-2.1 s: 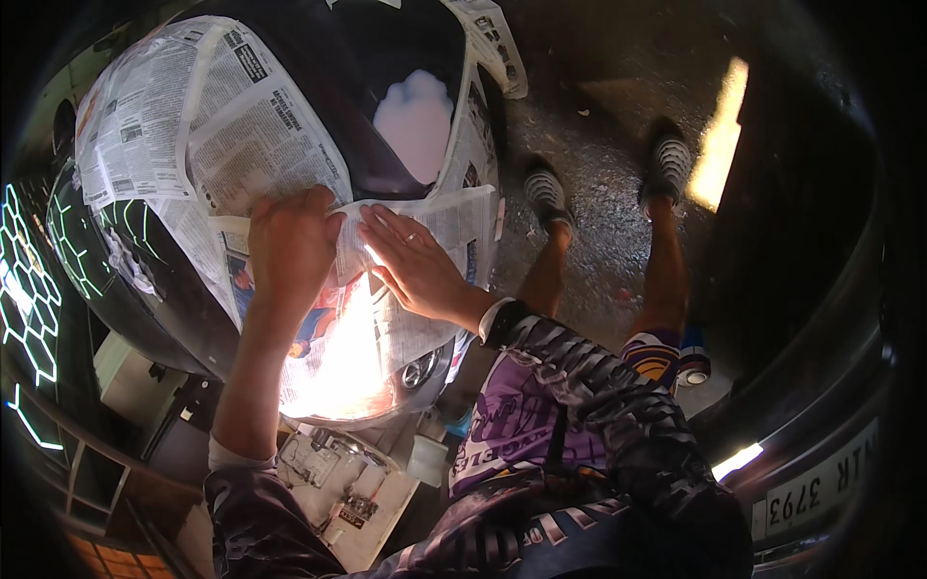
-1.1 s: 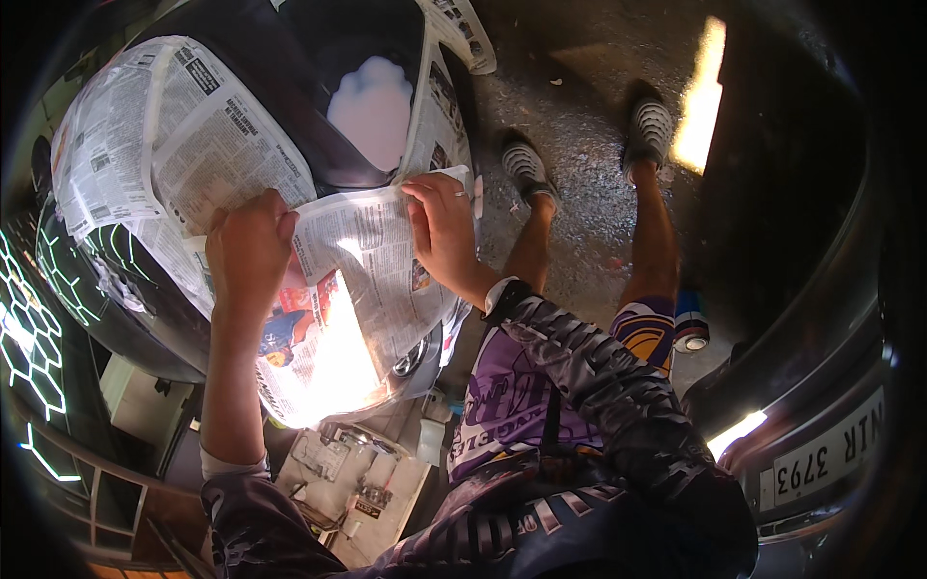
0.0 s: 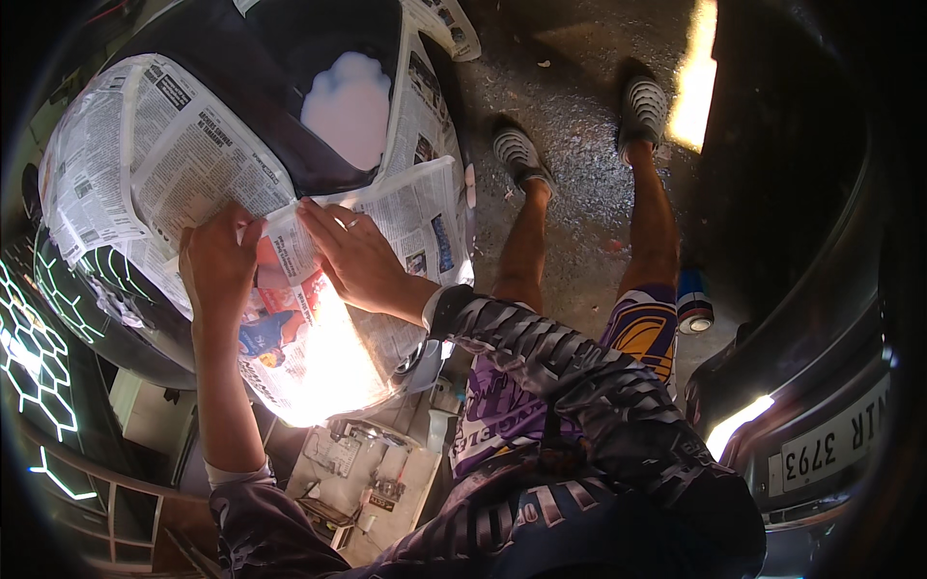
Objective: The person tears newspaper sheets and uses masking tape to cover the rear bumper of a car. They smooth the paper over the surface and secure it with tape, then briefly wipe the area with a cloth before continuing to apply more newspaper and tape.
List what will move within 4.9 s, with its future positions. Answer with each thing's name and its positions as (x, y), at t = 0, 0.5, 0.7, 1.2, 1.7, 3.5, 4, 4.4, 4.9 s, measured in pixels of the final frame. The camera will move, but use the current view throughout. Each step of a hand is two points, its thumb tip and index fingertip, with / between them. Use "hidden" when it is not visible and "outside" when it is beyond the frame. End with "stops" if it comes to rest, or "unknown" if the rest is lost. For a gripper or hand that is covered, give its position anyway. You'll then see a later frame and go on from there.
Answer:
newspaper sheet with colour photos: (330, 304) (329, 296) (327, 297) (325, 297) (323, 298) (359, 235) stops
left hand: (258, 219)/(242, 227) (243, 228)/(224, 229) (241, 236)/(211, 222) (238, 239)/(186, 211) (292, 236)/(290, 207) (283, 238)/(245, 212) (303, 142)/(270, 112) (577, 117)/(581, 79) unknown
right hand: (322, 261)/(305, 213) (303, 260)/(297, 207) (298, 258)/(297, 206) (297, 256)/(296, 204) (329, 262)/(304, 217) (648, 171)/(646, 160) (831, 278)/(829, 257) unknown

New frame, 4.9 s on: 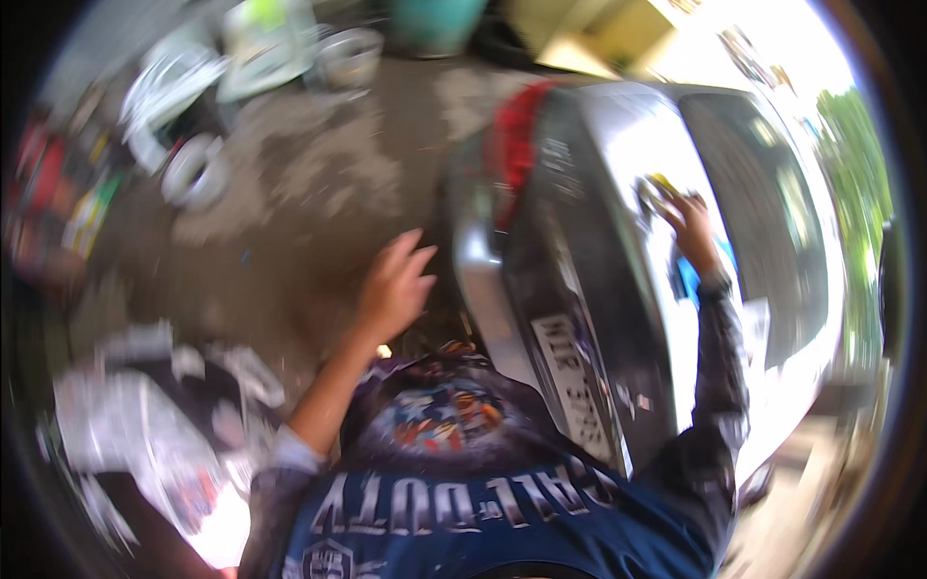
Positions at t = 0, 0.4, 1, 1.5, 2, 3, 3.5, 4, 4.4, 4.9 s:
roll of masking tape: (659, 195) (377, 303) (192, 459) (237, 408) (250, 406) (250, 405) (248, 404) (251, 404) (249, 402) (268, 412)
left hand: (426, 283)/(427, 252) (460, 305)/(435, 264) (223, 409)/(209, 412) (246, 386)/(251, 386) (234, 416)/(244, 414) (229, 413)/(238, 414) (229, 413)/(237, 413) (231, 413)/(238, 414) (232, 408)/(240, 410) (251, 412)/(254, 411)
right hand: (666, 215)/(663, 199) (479, 238)/(441, 238) (194, 391)/(191, 392) (218, 386)/(212, 386) (215, 412)/(211, 414) (213, 409)/(211, 411) (213, 410)/(210, 413) (215, 413)/(212, 418) (224, 413)/(218, 414) (222, 416)/(218, 420)

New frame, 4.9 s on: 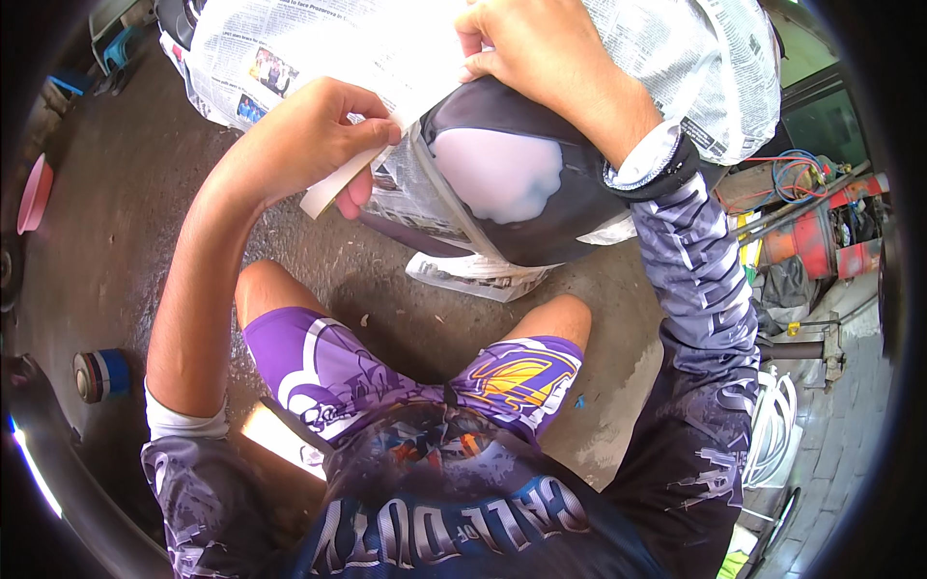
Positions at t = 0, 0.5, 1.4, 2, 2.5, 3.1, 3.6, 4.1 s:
roll of masking tape: (342, 179) (359, 187) (342, 276) (400, 197) (434, 220) (434, 229) (417, 216) (416, 215)
left hand: (395, 131)/(390, 142) (397, 136)/(395, 157) (356, 241)/(373, 233) (410, 193)/(396, 147) (428, 145)/(419, 166) (430, 157)/(416, 176) (427, 149)/(432, 177) (417, 150)/(433, 172)
right hand: (472, 58)/(480, 41) (472, 61)/(478, 46) (406, 123)/(449, 98) (405, 124)/(394, 117) (449, 88)/(433, 83) (445, 104)/(434, 99) (449, 93)/(439, 86) (423, 131)/(424, 106)

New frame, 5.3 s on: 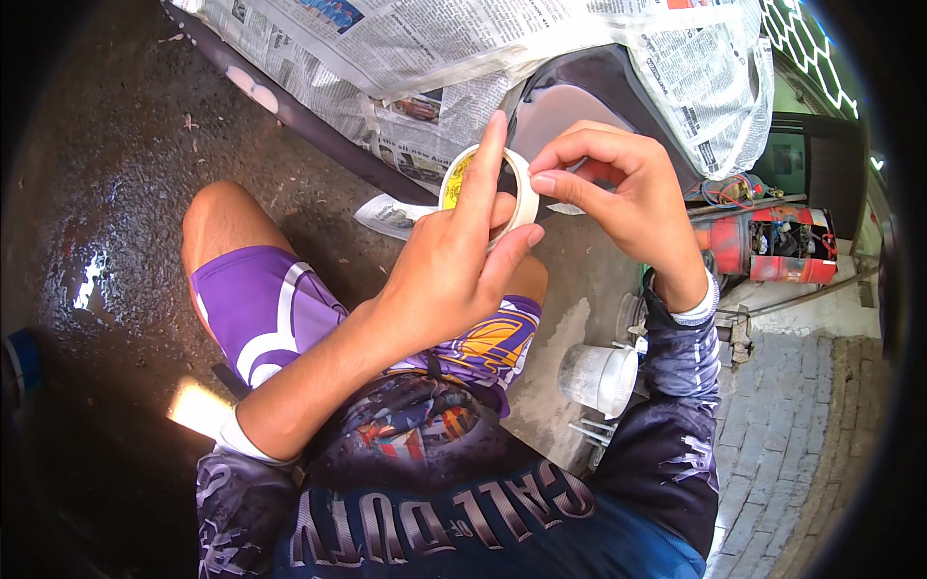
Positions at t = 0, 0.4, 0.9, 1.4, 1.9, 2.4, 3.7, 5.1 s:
roll of masking tape: (488, 193) (485, 152) (507, 165) (510, 166) (507, 164) (494, 163) (499, 169) (507, 128)
left hand: (518, 234)/(482, 116) (511, 138)/(497, 111) (506, 104)/(492, 120) (509, 112)/(495, 125) (508, 104)/(495, 122) (504, 101)/(503, 123) (505, 108)/(510, 128) (511, 159)/(554, 94)
right hand: (541, 185)/(539, 168) (558, 64)/(561, 46) (555, 44)/(557, 38) (553, 49)/(557, 42) (559, 46)/(564, 41) (552, 42)/(560, 26) (548, 90)/outside (624, 90)/(638, 81)

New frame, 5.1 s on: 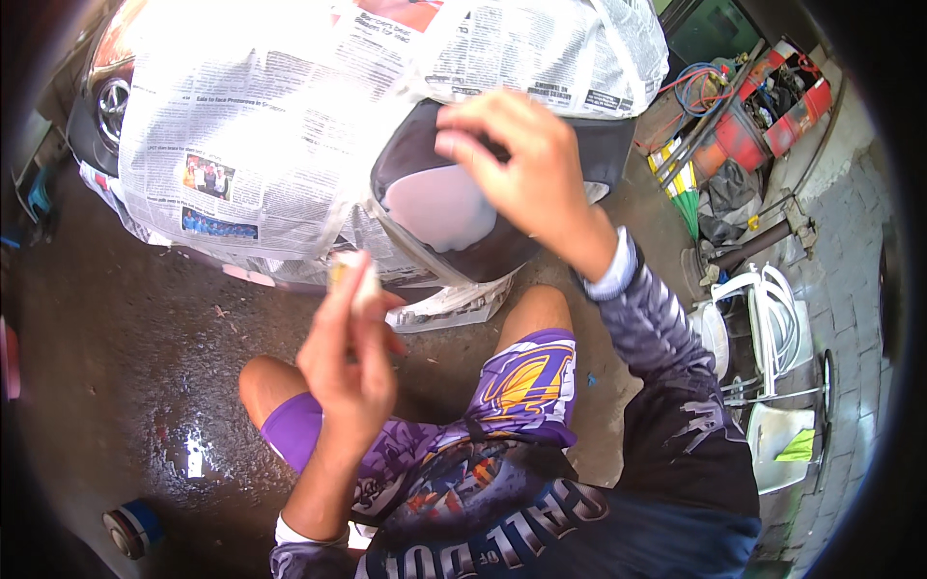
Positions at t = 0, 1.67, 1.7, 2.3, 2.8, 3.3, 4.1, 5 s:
roll of masking tape: (352, 289) (249, 55) (247, 54) (231, 81) (242, 116) (230, 108) (222, 117) (283, 102)
left hand: (378, 297)/(362, 243) (374, 92)/(354, 39) (375, 91)/(351, 40) (378, 88)/(320, 35) (380, 93)/(316, 58) (373, 89)/(307, 52) (354, 101)/(315, 69) (374, 100)/(365, 89)
right hand: (443, 151)/(446, 133) (441, 86)/(440, 77) (442, 82)/(441, 73) (431, 69)/(438, 58) (422, 89)/(429, 72) (424, 75)/(425, 56) (411, 72)/(424, 46) (409, 76)/(417, 45)

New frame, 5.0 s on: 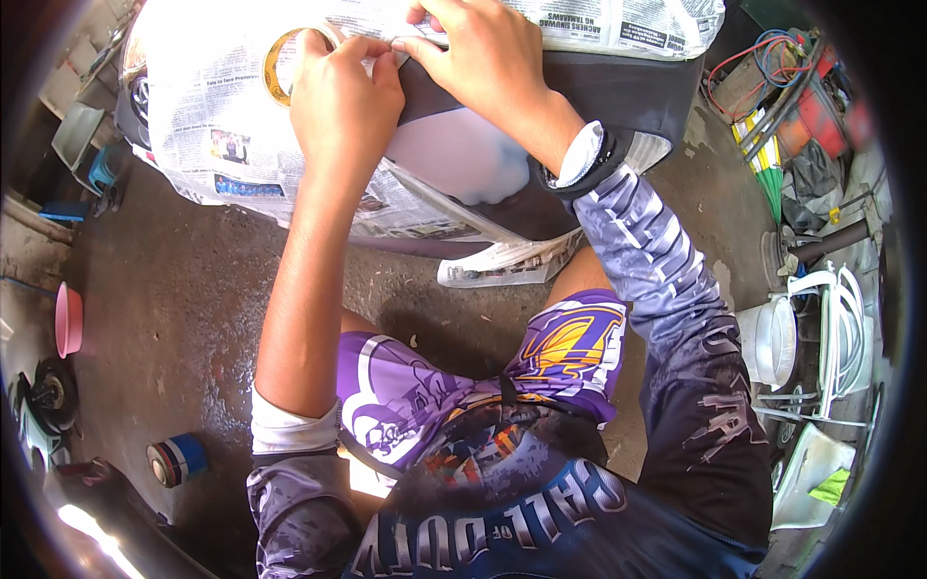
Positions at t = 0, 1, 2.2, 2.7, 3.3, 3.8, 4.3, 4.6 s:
roll of masking tape: (297, 65) (234, 118) (360, 196) (362, 177) (342, 113) (315, 64) (292, 36) hidden
left hand: (386, 54)/(379, 45) (330, 90)/(315, 55) (406, 208)/(403, 187) (420, 198)/(410, 161) (412, 140)/(415, 126) (389, 96)/(393, 83) (398, 41)/(397, 34) (378, 39)/(375, 37)
right hand: (411, 27)/outside (407, 26)/outside (475, 183)/(482, 171) (492, 196)/(503, 179) (468, 135)/(473, 117) (451, 98)/(457, 85) (447, 36)/(450, 31) (451, 34)/(450, 29)

